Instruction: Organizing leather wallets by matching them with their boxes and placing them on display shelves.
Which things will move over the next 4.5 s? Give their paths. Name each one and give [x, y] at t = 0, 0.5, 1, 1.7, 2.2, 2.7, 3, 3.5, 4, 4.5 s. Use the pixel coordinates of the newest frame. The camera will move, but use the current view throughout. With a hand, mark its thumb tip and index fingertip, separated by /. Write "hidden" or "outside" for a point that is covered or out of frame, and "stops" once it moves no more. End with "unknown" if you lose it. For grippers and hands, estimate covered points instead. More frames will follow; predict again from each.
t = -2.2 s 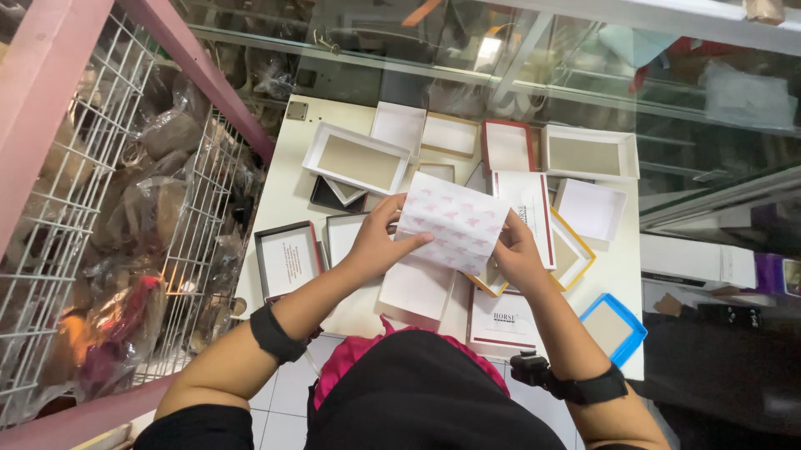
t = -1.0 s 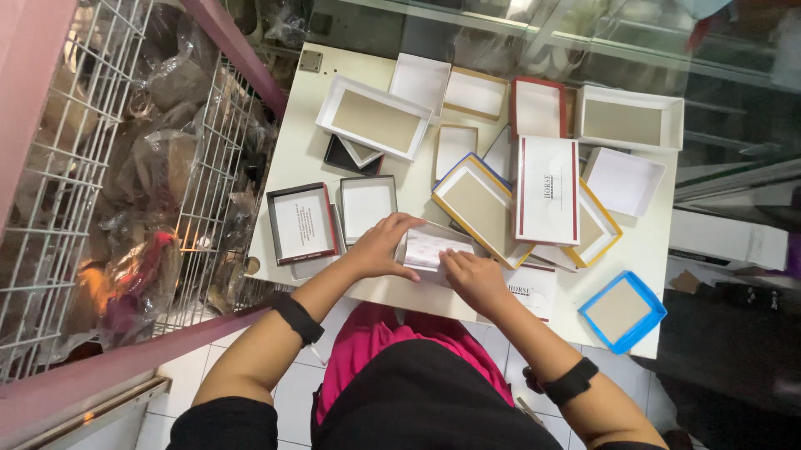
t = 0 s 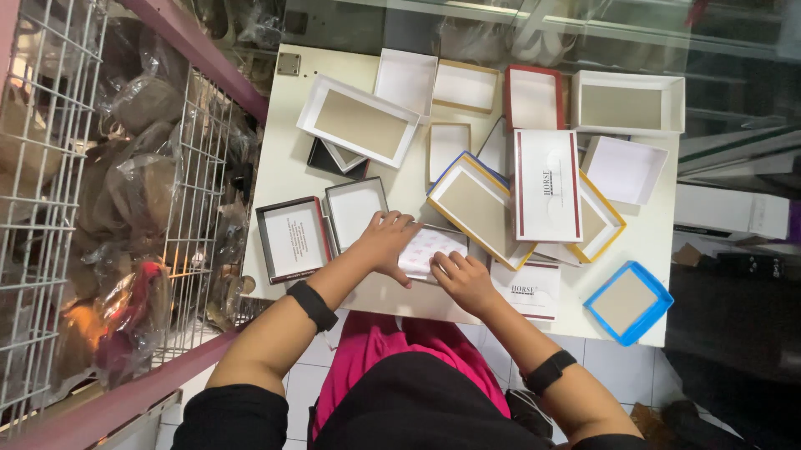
wallet wrapped in white patterned paper: [429, 251] [418, 256] [417, 260] [431, 279] [431, 279] [431, 279] hidden hidden hidden hidden
small white and maroon HORSE box lid: [526, 290] [526, 290] [526, 290] [526, 290] [511, 294] [453, 303] [428, 286] [427, 280] [429, 279] [435, 282]
left hand: [403, 290]/[418, 224] [398, 291]/[416, 226] [395, 289]/[416, 228] [393, 299]/[419, 232] [390, 310]/[417, 240] [402, 264]/[391, 241] [414, 272]/[402, 239] [407, 274]/[403, 255] [407, 278]/[397, 257] [415, 288]/[396, 266]
right hand: [442, 276]/[435, 263] [428, 288]/[423, 263] [439, 289]/[420, 265] [506, 299]/[509, 262] [507, 334]/[494, 264] [462, 335]/[443, 283] [435, 318]/[417, 266] [433, 315]/[416, 264] [432, 315]/[419, 259] [455, 284]/[471, 254]

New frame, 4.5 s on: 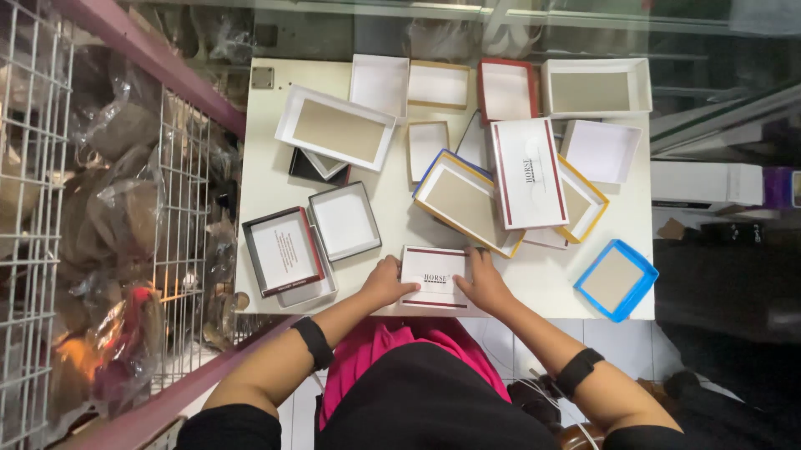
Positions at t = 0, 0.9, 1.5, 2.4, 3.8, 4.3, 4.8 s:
small white and maroon HORSE box lid: [434, 278] outside outside outside hidden hidden hidden
left hand: [417, 287]/[397, 267] [728, 272]/[716, 231] outside outside outside outside outside
right hand: [455, 278]/[468, 247] outside/[754, 297] outside outside outside unknown

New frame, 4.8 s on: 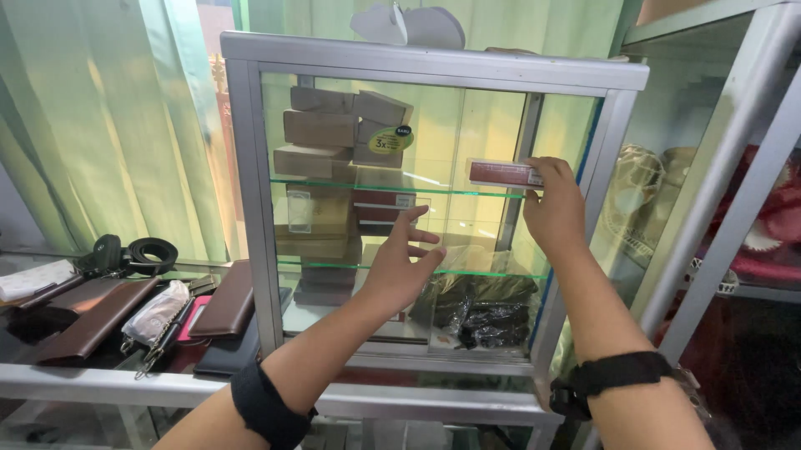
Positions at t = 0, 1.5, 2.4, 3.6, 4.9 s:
small white and maroon HORSE box lid: [506, 175] [454, 168] [437, 163] hidden hidden
left hand: [442, 254]/[424, 209] [420, 181]/[415, 158] [405, 186]/[397, 158] outside unknown
right hand: [531, 195]/[526, 162] [492, 161]/[478, 158] [479, 187]/[473, 183] outside outside

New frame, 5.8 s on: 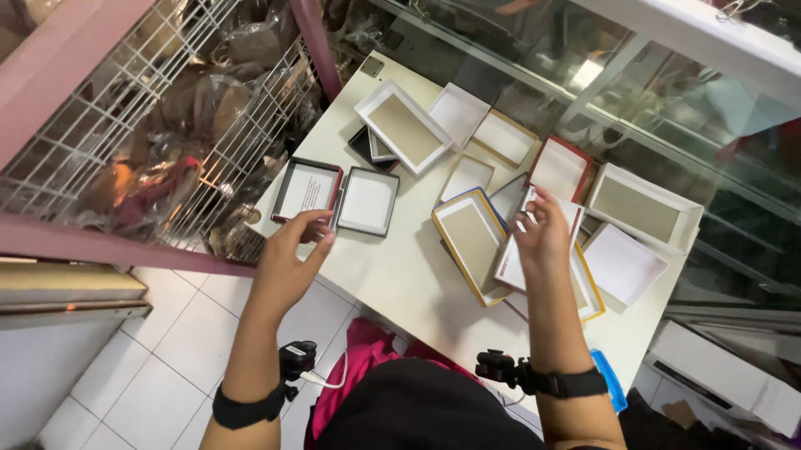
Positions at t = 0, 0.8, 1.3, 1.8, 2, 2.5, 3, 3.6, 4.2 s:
plain white square box base: [458, 115] [462, 131] [476, 147] [398, 290] stops
left hand: [333, 238]/[330, 214] [368, 167]/[373, 156] [370, 168]/[374, 154] [370, 220]/[375, 206] [375, 251]/[384, 235] [358, 267]/[390, 233] [364, 257]/[382, 224] [380, 173]/[390, 147] [446, 27]/outside
right hand: [542, 200]/[539, 187] [463, 155]/[466, 155] [478, 174]/[478, 175] [437, 299]/[432, 292] [439, 304]/[435, 296] [434, 283]/[427, 266] [438, 250]/[436, 236] [621, 148]/[617, 132] outside

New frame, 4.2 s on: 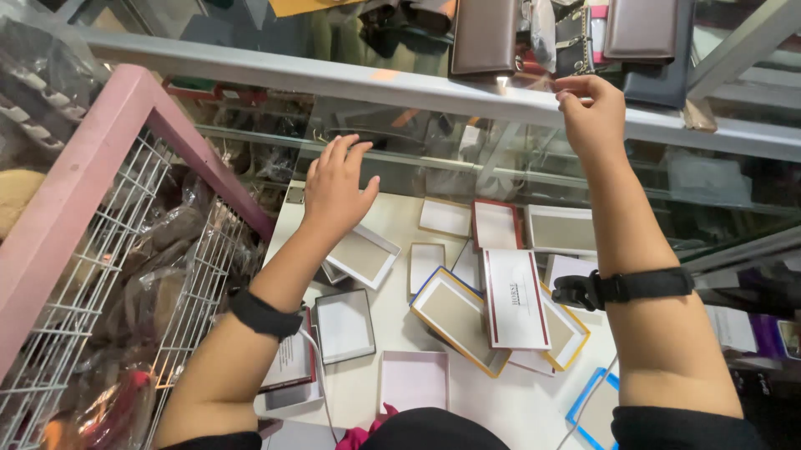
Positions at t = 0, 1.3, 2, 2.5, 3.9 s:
long brown leather wallet: [484, 35] outside outside stops
black bifold wallet: hidden outside [498, 4] [535, 1] [278, 272]
left hand: [376, 182]/[368, 147] [386, 129]/[406, 69] [376, 125]/[402, 72] [404, 119]/[395, 95] [242, 266]/[260, 261]
right hand: [562, 95]/[557, 84] [455, 12]/[454, 12] [497, 13]/[510, 7] [576, 15]/outside [293, 42]/[298, 11]

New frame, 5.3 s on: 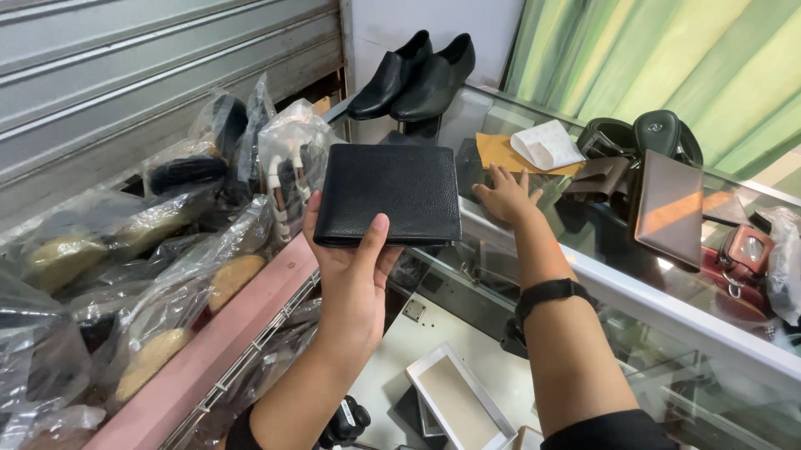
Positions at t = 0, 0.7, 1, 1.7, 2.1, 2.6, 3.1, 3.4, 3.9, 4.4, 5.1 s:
black bifold wallet: [388, 194] [388, 199] [401, 236] outside outside outside outside outside outside outside outside
yellow cloth: [511, 156] [495, 177] [546, 144] outside outside outside outside outside outside outside outside
white patterned paper sleeve: [546, 145] [517, 152] [531, 179] [591, 296] hidden hidden hidden hidden hidden hidden hidden
left hand: [380, 223]/[324, 191] [381, 228]/[321, 196] [386, 266]/[330, 224] outside outside outside outside outside outside outside outside
right hand: [476, 188]/[494, 161] [496, 200]/[493, 195] [581, 151]/[580, 150] outside outside outside outside outside outside outside outside

